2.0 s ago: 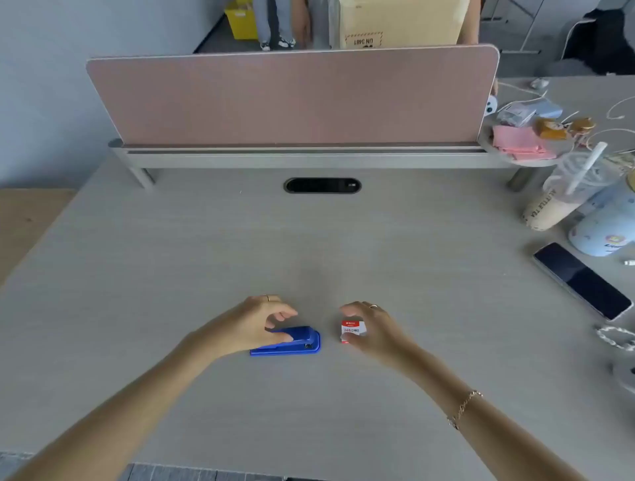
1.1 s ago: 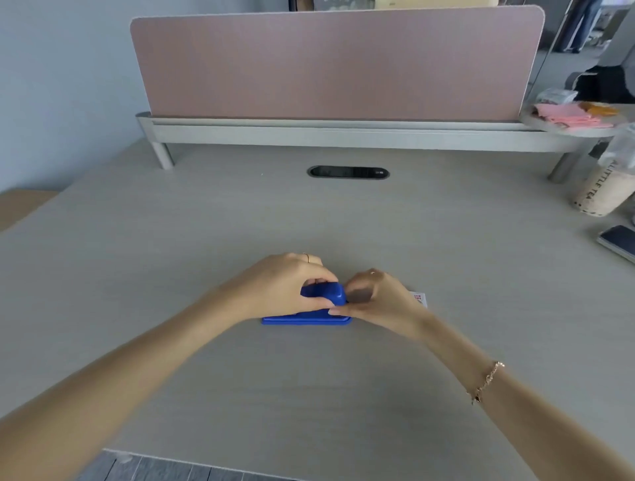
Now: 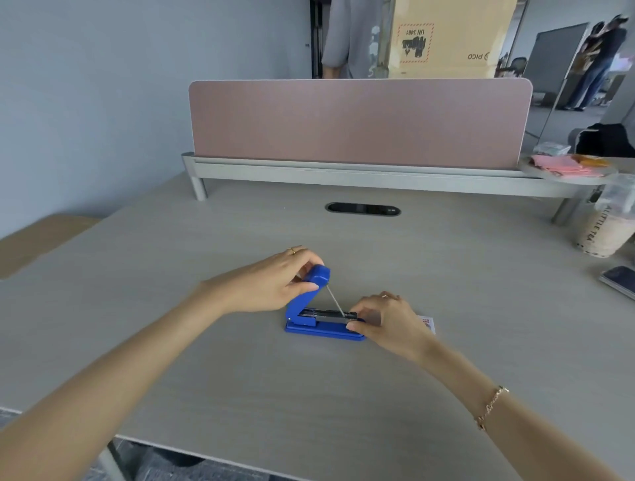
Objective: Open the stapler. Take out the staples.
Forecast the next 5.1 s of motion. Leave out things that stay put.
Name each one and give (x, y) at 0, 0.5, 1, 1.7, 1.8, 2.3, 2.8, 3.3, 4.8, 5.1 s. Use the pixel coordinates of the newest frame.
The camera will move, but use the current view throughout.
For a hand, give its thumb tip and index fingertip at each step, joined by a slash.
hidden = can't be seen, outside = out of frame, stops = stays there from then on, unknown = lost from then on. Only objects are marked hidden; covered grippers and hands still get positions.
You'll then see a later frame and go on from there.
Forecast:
blue stapler: (317, 313) (304, 317) (304, 320) (297, 323) stops
red and white staple box: (425, 324) (425, 324) (425, 324) (425, 324) (425, 324) (425, 324) (414, 328) (421, 335) (425, 342) (425, 343)
left hand: (316, 282)/(323, 274) (284, 275)/(290, 264) (271, 280)/(275, 266) (236, 323)/(240, 303) (236, 324)/(239, 307) (288, 317)/(293, 290) (390, 333)/(386, 302) (400, 341)/(397, 317) (388, 343)/(384, 324) (383, 343)/(379, 323)
right hand: (349, 319)/(351, 314) (345, 322)/(350, 319) (345, 322)/(350, 318) (346, 323)/(351, 321) (346, 323)/(351, 321) (365, 330)/(362, 312) (423, 339)/(420, 313) (427, 345)/(425, 319) (438, 345)/(432, 321) (439, 347)/(434, 323)

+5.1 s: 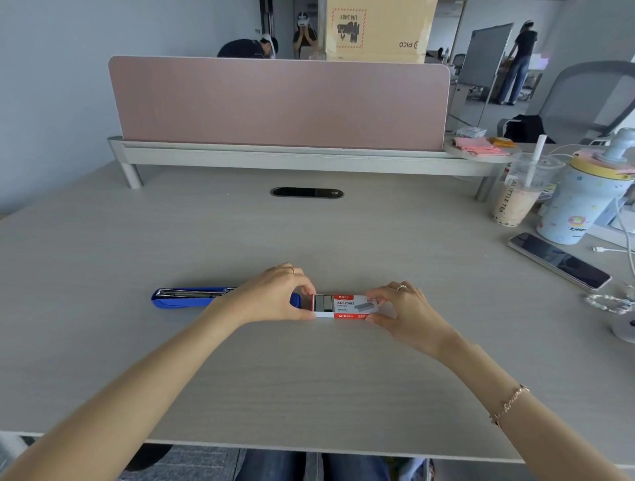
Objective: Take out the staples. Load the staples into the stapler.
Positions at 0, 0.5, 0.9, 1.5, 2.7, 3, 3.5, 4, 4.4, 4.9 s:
red and white staple box: (350, 306) (350, 305) (350, 307) (347, 309) (330, 306) stops
strip of metal staples: hidden hidden (320, 304) (316, 294) (295, 286) (282, 283) (278, 287) stops
left hand: (317, 313)/(316, 295) (317, 312)/(321, 296) (323, 296)/(318, 298) (315, 282)/(312, 287) (291, 291)/(290, 287) (278, 285)/(277, 282) (276, 292)/(275, 288) (275, 293)/(273, 288) (271, 296)/(274, 289) (237, 303)/(239, 291)
right hand: (368, 312)/(365, 291) (368, 313)/(364, 291) (371, 312)/(366, 291) (357, 313)/(362, 288) (301, 288)/(303, 280) (288, 284)/(289, 276) (283, 286)/(284, 281) (282, 287)/(285, 283) (282, 288)/(284, 281) (288, 291)/(288, 281)

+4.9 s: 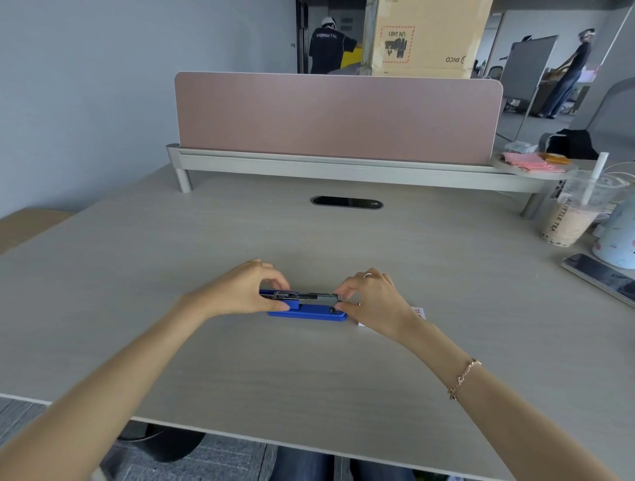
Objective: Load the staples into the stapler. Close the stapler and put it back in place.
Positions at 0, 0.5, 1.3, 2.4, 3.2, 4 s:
blue stapler: (287, 304) (280, 304) (295, 298) (316, 299) (315, 301) (312, 303)
left hand: (288, 306)/(289, 295) (227, 317)/(234, 292) (274, 265)/(280, 248) (302, 301)/(312, 283) (300, 303)/(312, 287) (291, 306)/(302, 286)
right hand: (337, 298)/(336, 288) (334, 312)/(337, 302) (333, 313)/(336, 303) (334, 306)/(341, 296) (335, 296)/(337, 289) (335, 297)/(337, 287)

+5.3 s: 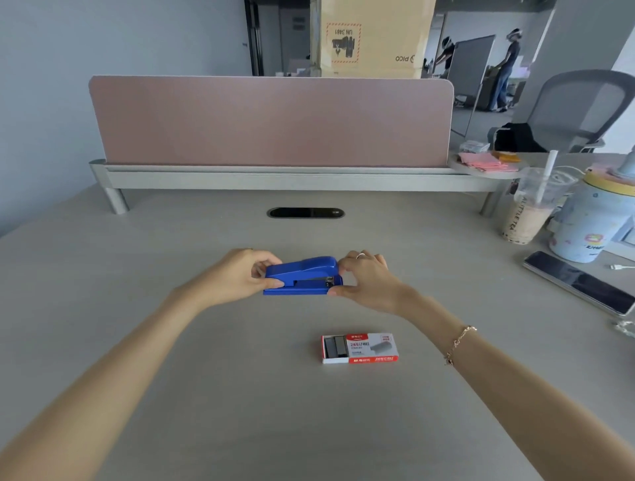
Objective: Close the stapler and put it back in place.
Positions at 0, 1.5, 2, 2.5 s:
blue stapler: (304, 277) (332, 216) stops
left hand: (280, 283)/(286, 273) (320, 221)/(321, 215) (320, 222)/(320, 214) (315, 225)/(318, 209)
right hand: (330, 285)/(336, 278) (350, 224)/(354, 220) stops

